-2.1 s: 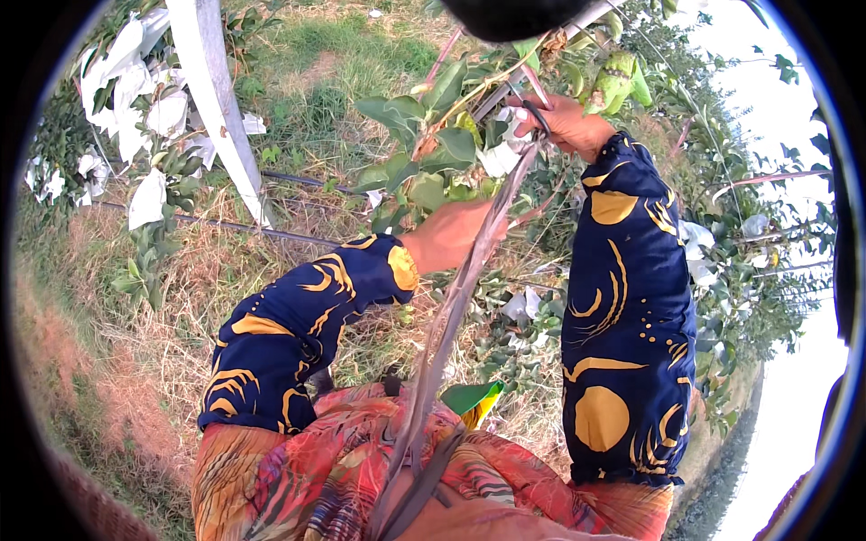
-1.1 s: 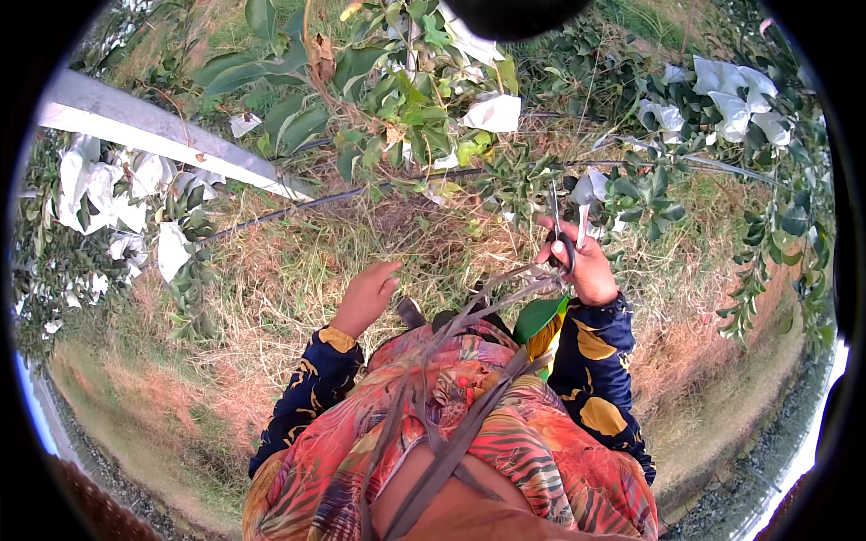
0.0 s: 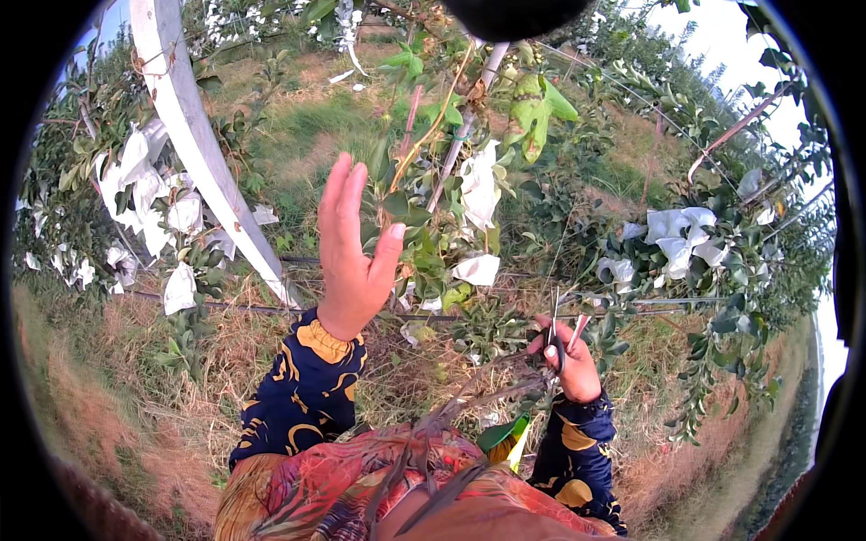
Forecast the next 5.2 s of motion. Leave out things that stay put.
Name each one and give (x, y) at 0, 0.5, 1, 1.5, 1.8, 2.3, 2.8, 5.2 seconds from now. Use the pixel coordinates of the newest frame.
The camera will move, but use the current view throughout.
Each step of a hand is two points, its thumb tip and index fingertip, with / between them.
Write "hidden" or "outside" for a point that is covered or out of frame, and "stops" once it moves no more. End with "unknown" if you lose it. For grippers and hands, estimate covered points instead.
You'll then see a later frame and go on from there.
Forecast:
black-handled scissors: (553, 335) (568, 249) (522, 76) (486, 73) (468, 76) (496, 98) (466, 122) (434, 380)
pink ribbon strip: (578, 333) (606, 243) (526, 39) (481, 42) (450, 60) (488, 66) (461, 90) (439, 361)
yellowish vine stem with leaves: (433, 124) (446, 109) (444, 116) (433, 126) (431, 134) (430, 144) (391, 170) hidden
left hand: (394, 223)/(361, 167) (472, 139)/(460, 114) (431, 153)/(431, 140) (422, 164)/(425, 156) (427, 170)/(424, 168) (417, 175)/(429, 182) (378, 197)/(395, 202) (236, 505)/(242, 501)
right hand: (543, 350)/(540, 319) (554, 278)/(548, 228) (496, 75)/(525, 96) (457, 82)/(498, 96) (438, 83)/(486, 89) (468, 98)/(499, 113) (449, 129)/(469, 139) (436, 381)/(423, 383)

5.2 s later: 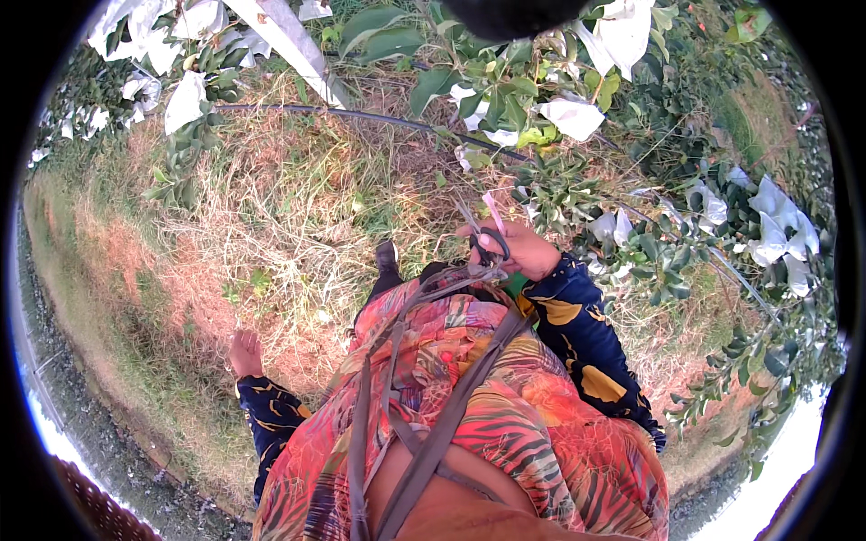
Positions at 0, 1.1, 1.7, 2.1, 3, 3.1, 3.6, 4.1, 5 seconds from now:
black-handled scissors: (480, 235) (534, 294) (530, 293) (526, 292) (532, 273) (531, 271) (534, 246) (549, 211) hidden
pink ribbon strip: (494, 214) (550, 284) (546, 284) (543, 284) (551, 262) (550, 258) (551, 234) (568, 199) hidden
left hand: (233, 336)/(241, 329) (527, 153)/(530, 134) (493, 169)/(494, 164) (474, 195)/(478, 187) (421, 259)/(420, 257) (418, 261)/(416, 257) (388, 262)/(385, 257) (398, 169)/(401, 157) unknown
right hand: (482, 240)/(465, 234) (535, 296)/(519, 285) (531, 296)/(515, 285) (528, 295)/(512, 283) (534, 275)/(518, 268) (534, 271)/(517, 263) (529, 246)/(514, 240) (549, 217)/(529, 204) unknown

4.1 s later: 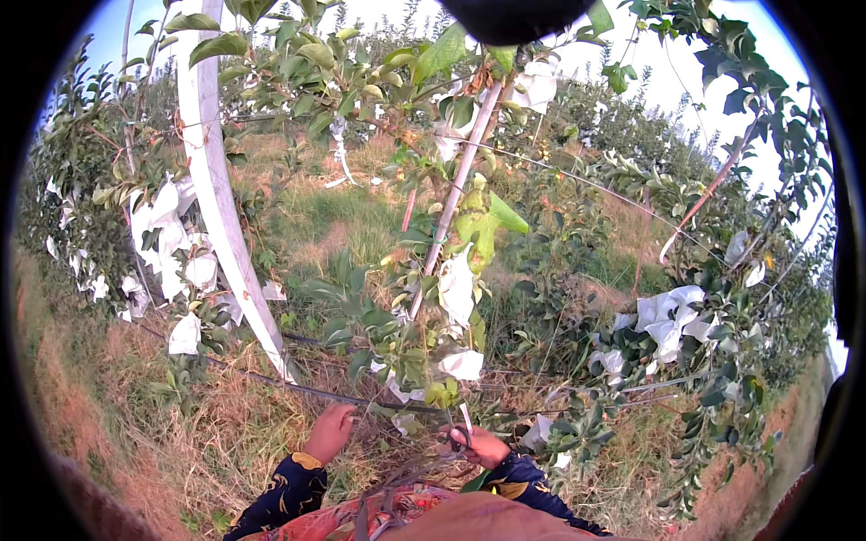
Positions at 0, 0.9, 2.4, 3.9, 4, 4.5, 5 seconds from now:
black-handled scissors: (455, 430) (578, 222) (521, 142) (433, 153) (431, 155) (439, 156) (543, 344)
pink ribbon strip: (465, 418) (599, 207) (524, 124) (416, 143) (415, 145) (423, 148) (550, 323)
green vine leaf cluster: (441, 54) hidden (422, 191) (405, 186) (404, 186) (397, 208) hidden
left hand: (348, 422)/(349, 414) (493, 71)/(475, 67) (425, 224)/(429, 218) (431, 235)/(428, 232) (431, 238)/(428, 235) (421, 263)/(421, 258) (183, 464)/(173, 457)
right hand: (453, 432)/(442, 431) (561, 238)/(547, 211) (511, 143)/(503, 151) (412, 167)/(437, 166) (410, 166)/(433, 169) (418, 166)/(433, 172) (537, 360)/(520, 342)

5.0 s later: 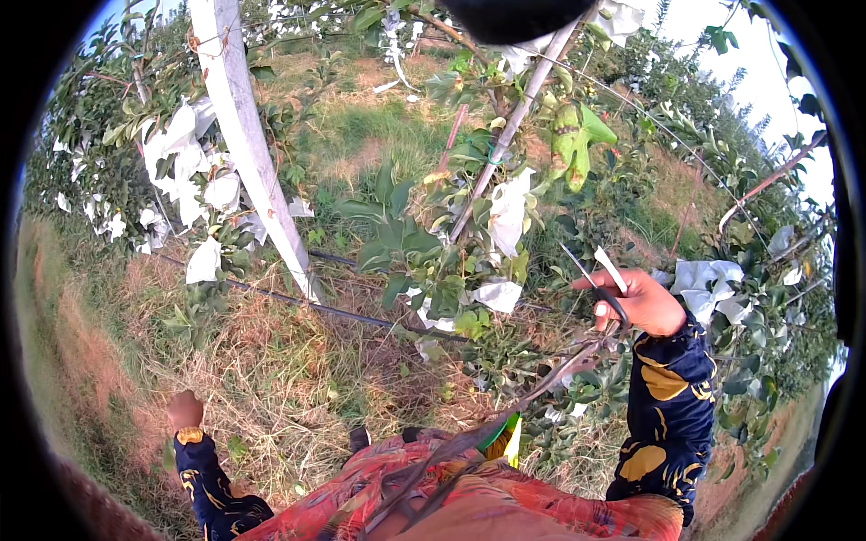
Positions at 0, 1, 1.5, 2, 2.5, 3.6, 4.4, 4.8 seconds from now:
black-handled scissors: (599, 291) (564, 450) (555, 453) (502, 408) (461, 382) (566, 409) (551, 395) (544, 388)
pink ribbon strip: (610, 269) (587, 442) (580, 447) (528, 397) (481, 367) (584, 405) (570, 390) (563, 380)
vine piece with large yellow-green leaf: (578, 139) (578, 139) (433, 151) hidden hidden hidden hidden hidden
left hand: (199, 399)/(189, 392) (495, 90)/(498, 97) (424, 130)/(433, 129) (256, 433)/(253, 433) (293, 365)/(296, 382) unknown
right hand: (592, 308)/(575, 283) (564, 459)/(552, 441) (550, 461)/(545, 441) (495, 417)/(488, 395) (456, 390)/(445, 371) (569, 412)/(554, 402) (556, 400)/(539, 390) (543, 393)/(531, 381)

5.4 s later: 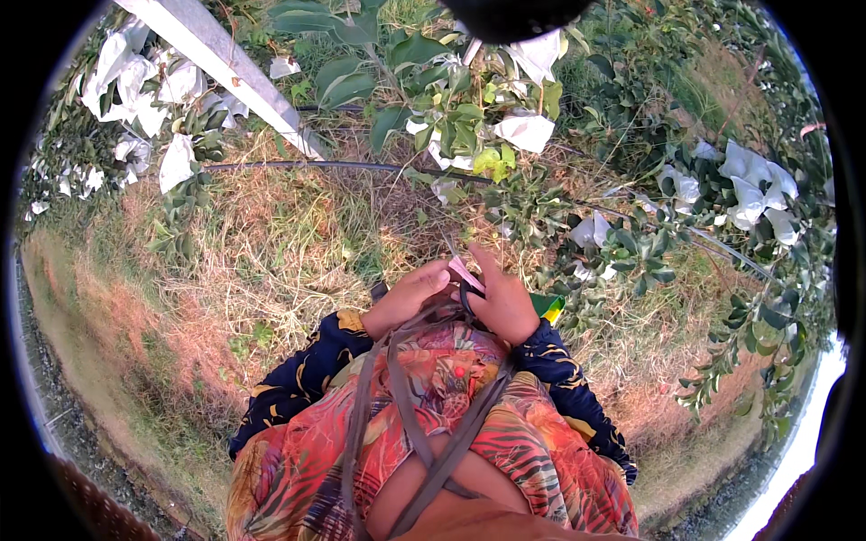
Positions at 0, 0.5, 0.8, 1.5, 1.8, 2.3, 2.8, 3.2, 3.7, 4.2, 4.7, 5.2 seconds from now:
black-handled scissors: (464, 284) (432, 302) (418, 295) (376, 277) (347, 257) (367, 265) (397, 279) hidden hidden hidden hidden hidden
pink ribbon strip: (465, 275) (432, 284) (422, 285) (420, 277) (444, 262) (427, 261) (370, 315) (406, 308) (448, 281) (489, 243) (525, 239) (523, 291)
left hand: (445, 272)/(465, 266) (426, 285)/(441, 279) (421, 304)/(437, 279) (370, 277)/(389, 256) (337, 241)/(363, 232) (362, 259)/(371, 258) (398, 283)/(400, 260) (407, 297)/(414, 279) (426, 285)/(434, 273) (486, 326)/(516, 301) (483, 251)/(483, 246) (495, 284)/(503, 264)
right hand: (468, 295)/(477, 245) (433, 309)/(438, 259) (423, 310)/(428, 256) (397, 294)/(400, 264) (409, 276)/(412, 255) (407, 285)/(395, 277) (379, 333)/(366, 309) (411, 331)/(402, 320) (450, 303)/(444, 297) (484, 264)/(474, 267) (512, 258)/(502, 247) (522, 301)/(514, 293)

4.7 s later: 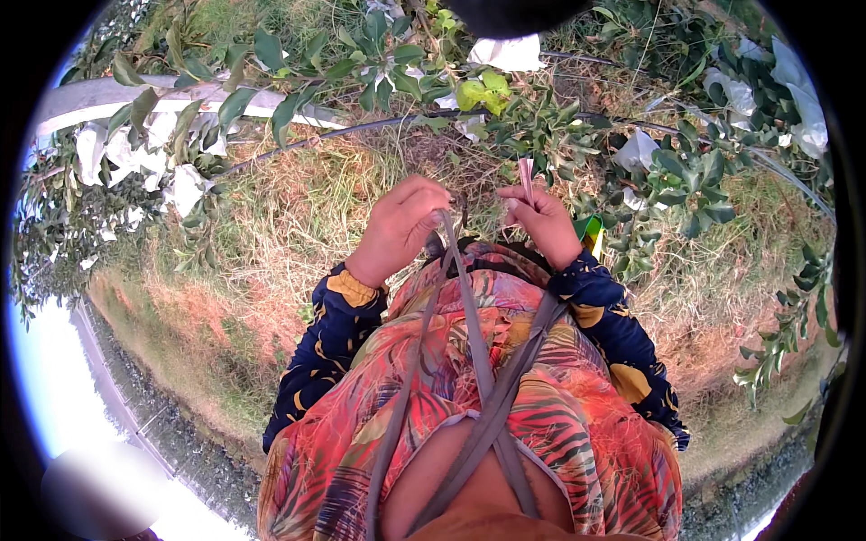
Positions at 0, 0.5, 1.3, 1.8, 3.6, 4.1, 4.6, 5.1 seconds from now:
black-handled scissors: hidden hidden (461, 244) (435, 193) (276, 322) (286, 328) (304, 337) (413, 267)
pink ribbon strip: (526, 180) (504, 255) (607, 250) (598, 212) hidden outside hidden (544, 262)
left hand: (444, 214)/(445, 207) (477, 246)/(488, 220) (283, 214)/(308, 228) (304, 195)/(333, 223) (256, 462)/(264, 447) (241, 475)/(253, 467) (224, 503)/(226, 501) (378, 352)/(397, 336)
right hand: (512, 206)/(501, 193) (503, 269)/(492, 259) (576, 286)/(557, 282) (599, 221)/(581, 215) outside outside/(525, 530) outside (530, 299)/(513, 297)

